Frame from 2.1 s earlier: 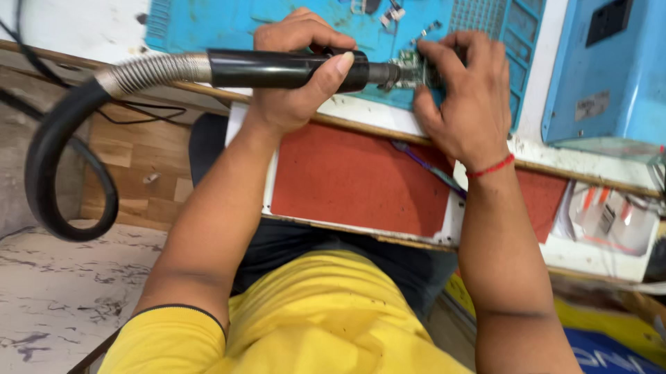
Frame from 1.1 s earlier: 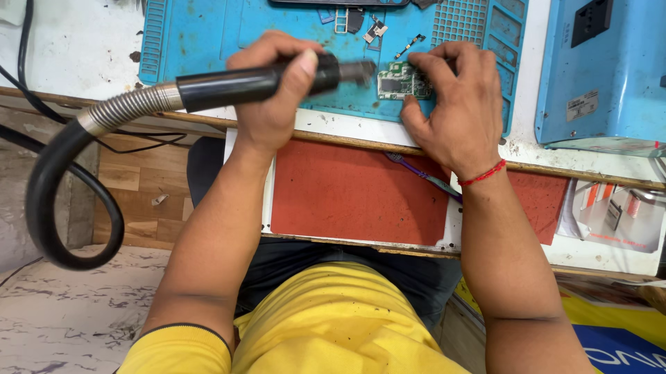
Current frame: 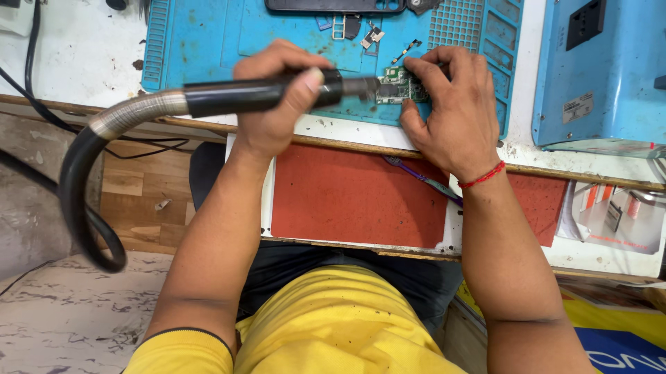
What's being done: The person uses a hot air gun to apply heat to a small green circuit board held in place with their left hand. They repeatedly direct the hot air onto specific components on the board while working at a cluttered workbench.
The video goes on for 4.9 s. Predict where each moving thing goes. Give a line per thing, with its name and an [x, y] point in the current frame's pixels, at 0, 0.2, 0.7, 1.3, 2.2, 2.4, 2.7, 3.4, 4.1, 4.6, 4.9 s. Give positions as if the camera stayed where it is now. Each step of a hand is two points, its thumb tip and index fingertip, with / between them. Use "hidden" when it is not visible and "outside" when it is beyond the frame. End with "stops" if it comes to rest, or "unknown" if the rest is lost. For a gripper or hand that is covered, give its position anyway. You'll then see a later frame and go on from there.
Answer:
left hand: [318, 79]/[325, 67] [313, 76]/[322, 72] [320, 82]/[324, 70] [302, 69]/[312, 68] [328, 91]/[328, 77] [331, 93]/[329, 79] [324, 89]/[327, 76] [322, 82]/[322, 70] [319, 73]/[320, 62] [324, 77]/[324, 66] [321, 83]/[324, 74]

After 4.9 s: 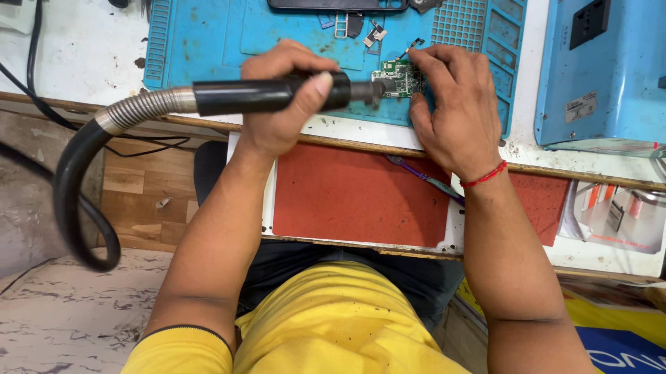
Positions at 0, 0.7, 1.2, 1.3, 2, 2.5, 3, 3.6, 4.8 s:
black hot air gun with hose: [258, 96] [254, 92] [243, 89] [235, 83] [246, 88] [255, 96] [265, 106] [254, 96] [256, 101]
small green circuit board: [399, 80] [401, 80] [395, 88] [394, 94] [399, 93] stops
left hand: [326, 81]/[329, 72] [322, 81]/[326, 78] [315, 75]/[315, 75] [298, 62]/[307, 61] [307, 64]/[314, 64] [322, 80]/[325, 73] [334, 98]/[333, 85] [325, 78]/[327, 74] [322, 83]/[324, 73]
right hand: [419, 98]/[412, 56] [429, 98]/[407, 63] [417, 110]/[402, 73] [411, 113]/[401, 73] [417, 108]/[404, 67] [412, 106]/[414, 63] stops

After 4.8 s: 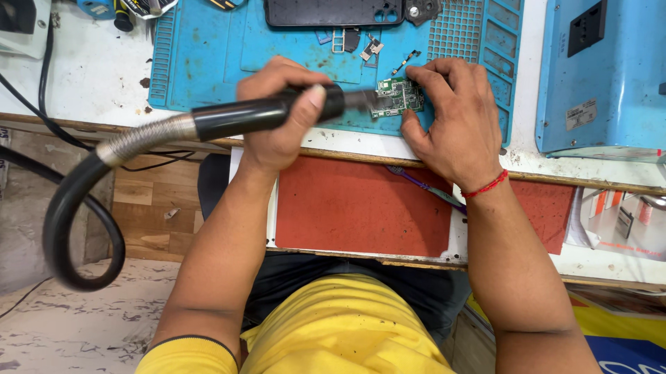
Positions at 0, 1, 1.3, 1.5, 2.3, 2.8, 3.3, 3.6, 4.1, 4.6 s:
black hot air gun with hose: [256, 115] [250, 107] [258, 117] [254, 112] [253, 111] [246, 109] [250, 107] [257, 113] [246, 104] [250, 105]
left hand: [320, 96]/[322, 85] [311, 84]/[315, 79] [323, 104]/[323, 92] [320, 88]/[321, 79] [317, 92]/[321, 88] [305, 84]/[310, 80] [310, 87]/[315, 84] [321, 101]/[325, 97] [311, 86]/[317, 85] [310, 83]/[317, 79]

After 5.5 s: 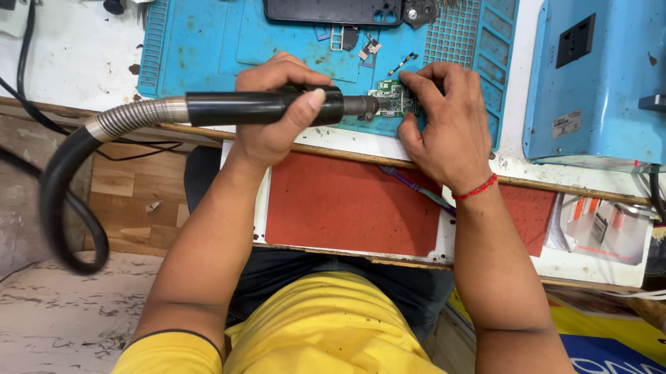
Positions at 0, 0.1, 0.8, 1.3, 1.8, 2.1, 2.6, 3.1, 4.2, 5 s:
black hot air gun with hose: [252, 108] [252, 105] [247, 109] [249, 108] [233, 102] [243, 103] [252, 105] [235, 97] [242, 104] [241, 98]
left hand: [322, 97]/[323, 84] [321, 97]/[323, 84] [317, 97]/[321, 90] [312, 90]/[317, 85] [292, 70]/[300, 67] [309, 82]/[313, 80] [321, 90]/[324, 86] [298, 73]/[304, 71] [313, 88]/[312, 87] [308, 75]/[311, 72]

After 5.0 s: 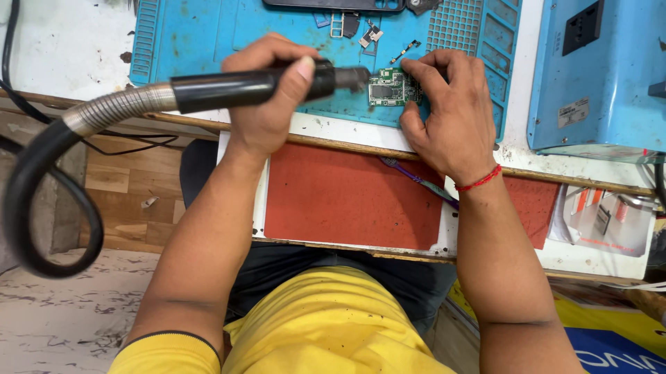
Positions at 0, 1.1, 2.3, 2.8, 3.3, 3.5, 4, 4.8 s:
black hot air gun with hose: [239, 88] [252, 98] [251, 101] [252, 99] [257, 101] [260, 104] [258, 99] [255, 97]
left hand: [309, 64]/[312, 61] [328, 89]/[330, 75] [325, 89]/[325, 75] [323, 82]/[323, 70] [320, 77]/[318, 66] [328, 87]/[325, 74] [327, 71]/[324, 54] [326, 78]/[324, 64]

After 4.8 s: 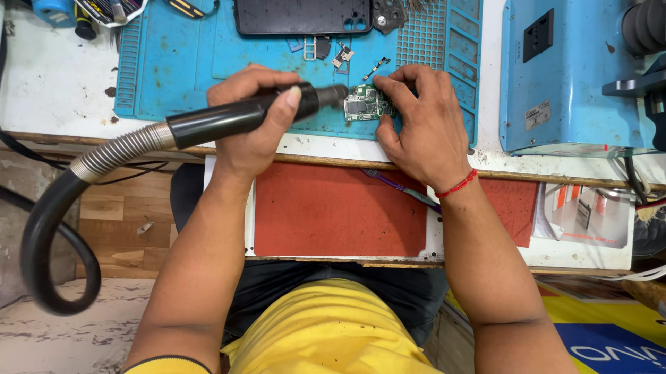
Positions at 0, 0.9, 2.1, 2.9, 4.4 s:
black hot air gun with hose: [231, 118] [223, 118] [226, 118] [230, 124] [217, 120]
left hand: [297, 96]/[296, 83] [289, 95]/[293, 88] [282, 83]/[283, 76] [300, 115]/[303, 101] [282, 95]/[287, 88]

